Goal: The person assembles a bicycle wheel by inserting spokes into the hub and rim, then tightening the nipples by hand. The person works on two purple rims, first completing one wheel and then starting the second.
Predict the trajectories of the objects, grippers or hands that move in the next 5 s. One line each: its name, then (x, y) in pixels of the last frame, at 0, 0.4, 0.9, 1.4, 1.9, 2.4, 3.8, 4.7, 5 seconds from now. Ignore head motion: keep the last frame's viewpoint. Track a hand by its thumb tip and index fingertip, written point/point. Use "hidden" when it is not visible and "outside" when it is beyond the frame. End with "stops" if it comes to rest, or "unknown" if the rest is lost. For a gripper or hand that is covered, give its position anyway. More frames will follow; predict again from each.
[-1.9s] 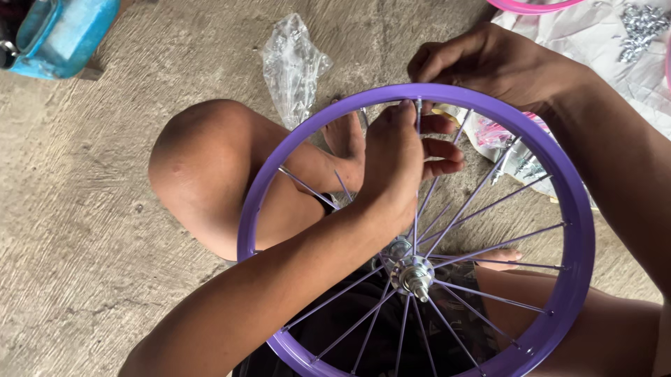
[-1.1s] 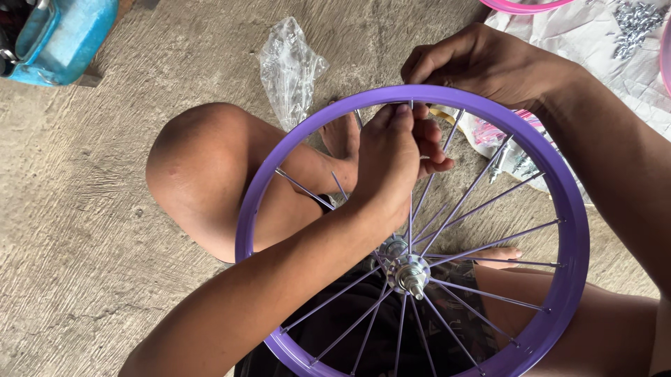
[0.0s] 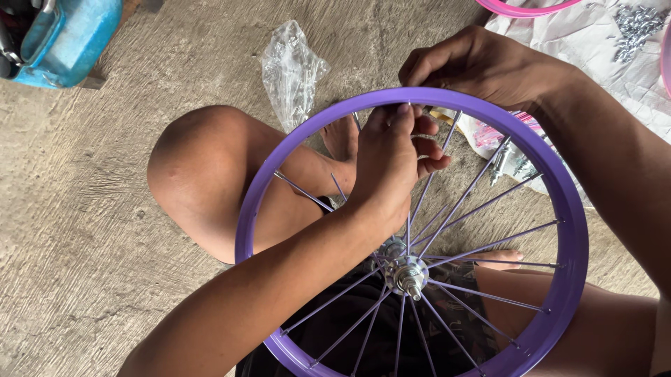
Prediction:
purple spoked bicycle wheel: (410, 253) (410, 254) (410, 255) (408, 255) (407, 253) (407, 251) (408, 250) (374, 245) (359, 234)
silver spoke nipple: (409, 106) (406, 108) (405, 109) (404, 108) (402, 106) (403, 106) (411, 108) (471, 148) hidden
left hand: (406, 103)/(421, 112) (401, 109)/(421, 116) (403, 107)/(423, 115) (401, 107)/(421, 116) (399, 110)/(418, 118) (401, 108)/(419, 117) (367, 262)/(359, 251) (375, 210)/(387, 204) (360, 206)/(372, 199)
right hand: (426, 102)/(409, 101) (421, 103)/(406, 102) (423, 106)/(408, 106) (420, 107)/(406, 108) (421, 102)/(405, 100) (422, 103)/(406, 101) (437, 75)/(433, 69) (482, 156)/(453, 152) (624, 125)/(620, 90)

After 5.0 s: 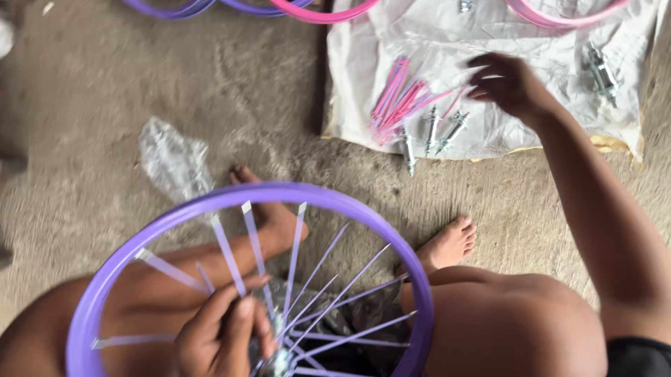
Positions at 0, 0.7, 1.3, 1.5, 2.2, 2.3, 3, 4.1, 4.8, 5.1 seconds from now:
purple spoked bicycle wheel: (257, 335) (267, 317) (300, 345) (300, 346) (284, 332) (276, 328) (298, 341) (277, 345) (276, 341) (279, 339)
left hand: (246, 307)/(261, 288) (246, 289)/(265, 289) (278, 291)/(295, 295) (277, 289)/(295, 292) (257, 289)/(274, 290) (246, 290)/(264, 287) (284, 245)/(302, 232) (261, 253)/(284, 234) (258, 248)/(277, 226) (257, 247)/(276, 224)
right hand: (472, 91)/(455, 58) (442, 121)/(459, 118) (452, 129)/(451, 108) (446, 125)/(453, 111) (457, 128)/(461, 134) (461, 125)/(462, 125) (345, 103)/(335, 96) (266, 194)/(251, 190) (261, 186)/(248, 186) (262, 187)/(249, 187)

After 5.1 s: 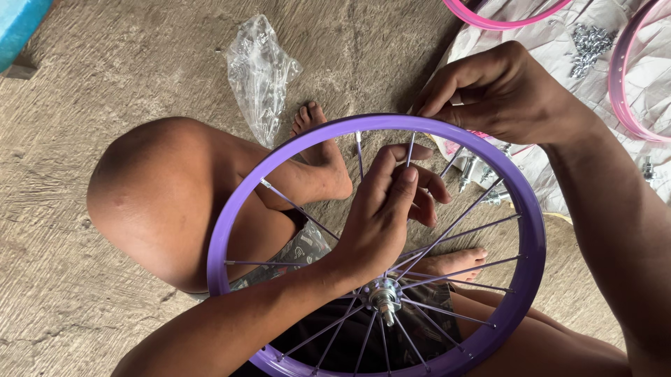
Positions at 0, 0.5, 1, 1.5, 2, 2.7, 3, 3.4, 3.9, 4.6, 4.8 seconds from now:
silver spoke nipple: hidden hidden (416, 128) hidden hidden hidden hidden (413, 129) (421, 140) (425, 145) (422, 146)
left hand: (411, 170)/(430, 159) (415, 166)/(434, 152) (411, 153)/(427, 135) (410, 126)/(418, 128) (411, 126)/(420, 132) (401, 125)/(415, 131) (402, 123)/(417, 133) (405, 128)/(420, 138) (406, 140)/(432, 149) (415, 145)/(434, 154) (411, 145)/(438, 156)
right hand: (438, 119)/(424, 114) (432, 120)/(420, 117) (435, 119)/(420, 116) (430, 117)/(414, 116) (428, 120)/(411, 116) (427, 116)/(406, 115) (428, 114)/(404, 111) (433, 120)/(409, 118) (441, 125)/(418, 121) (444, 126)/(425, 127) (443, 127)/(424, 128)

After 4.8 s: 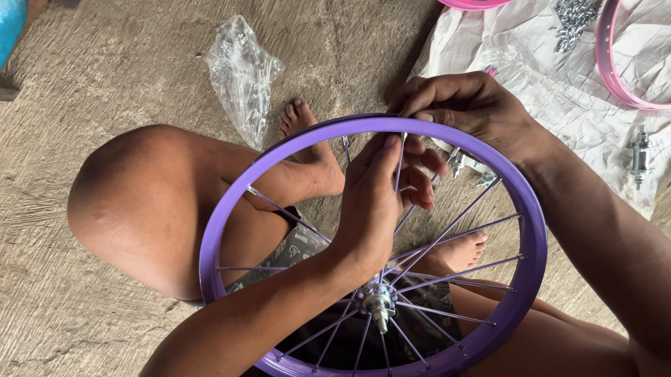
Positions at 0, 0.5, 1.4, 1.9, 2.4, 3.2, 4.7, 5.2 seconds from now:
purple spoked bicycle wheel: (374, 266) (375, 266) (374, 267) (374, 267) (375, 266) (375, 266) (383, 276) (380, 285)
silver spoke nipple: (404, 136) (404, 136) (402, 137) (402, 138) (403, 136) (404, 137) (453, 151) (447, 166)
left hand: (393, 136)/(421, 145) (395, 134)/(420, 149) (388, 136)/(416, 147) (394, 136)/(415, 149) (394, 138)/(416, 143) (394, 141)/(414, 150) (382, 286)/(374, 288) (377, 298)/(357, 296)
right hand: (424, 115)/(404, 118) (421, 117)/(402, 119) (420, 119)/(403, 121) (421, 118)/(401, 123) (420, 117)/(402, 120) (423, 117)/(404, 121) (497, 174)/(472, 152) (484, 194)/(463, 169)

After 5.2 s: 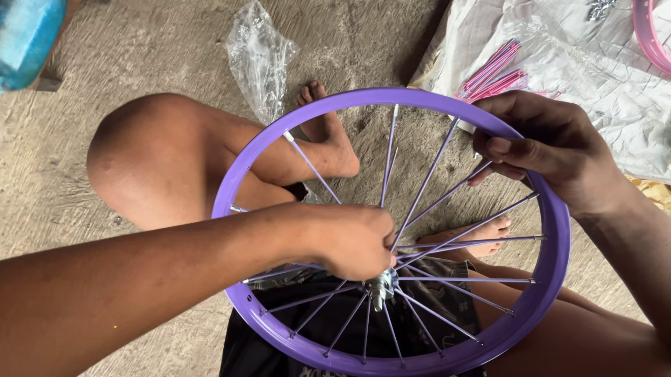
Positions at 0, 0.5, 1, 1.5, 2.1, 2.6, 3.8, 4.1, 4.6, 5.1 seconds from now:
purple spoked bicycle wheel: (388, 246) (386, 240) (378, 230) (378, 227) (382, 230) (380, 227) (377, 228) (373, 225) stops
silver spoke nipple: (456, 123) (454, 116) (444, 111) (442, 108) (446, 108) (445, 109) hidden hidden hidden hidden
left hand: (386, 261)/(367, 261) (380, 251)/(390, 254) (379, 245)/(393, 248) (384, 239)/(393, 238) (386, 246)/(384, 242) (380, 244)/(388, 237) (363, 210)/(362, 210) (349, 209)/(358, 203) (342, 216)/(341, 196) (369, 196)/(375, 165)
right hand: (495, 148)/(473, 125) (491, 137)/(469, 118) (509, 241)/(527, 155) (513, 215)/(536, 170) (481, 161)/(477, 121) (491, 146)/(481, 125) (383, 163)/(374, 102) (330, 182)/(316, 155) (345, 174)/(339, 160) (361, 173)/(355, 153)

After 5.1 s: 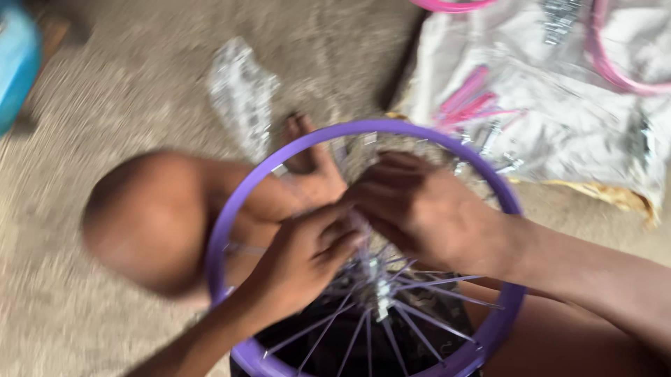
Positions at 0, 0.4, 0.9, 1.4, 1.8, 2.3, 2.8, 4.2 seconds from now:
purple spoked bicycle wheel: (369, 266) (358, 254) (351, 250) (388, 232) (390, 239) (377, 248) (386, 254) (389, 273)
silver spoke nipple: hidden hidden hidden hidden hidden (380, 92) hidden (403, 143)
left hand: (364, 237)/(367, 206) (350, 215)/(356, 223) (359, 221)/(362, 225) (385, 179)/(391, 187) (384, 165)/(391, 154) (384, 154)/(382, 126) (398, 159)/(389, 103) (401, 179)/(404, 139)
right hand: (357, 223)/(350, 206) (490, 204)/(476, 186) (505, 188)/(486, 178) (515, 131)/(519, 132) (505, 82)/(504, 71) (392, 89)/(384, 85) (411, 101)/(404, 99) (422, 126)/(409, 122)

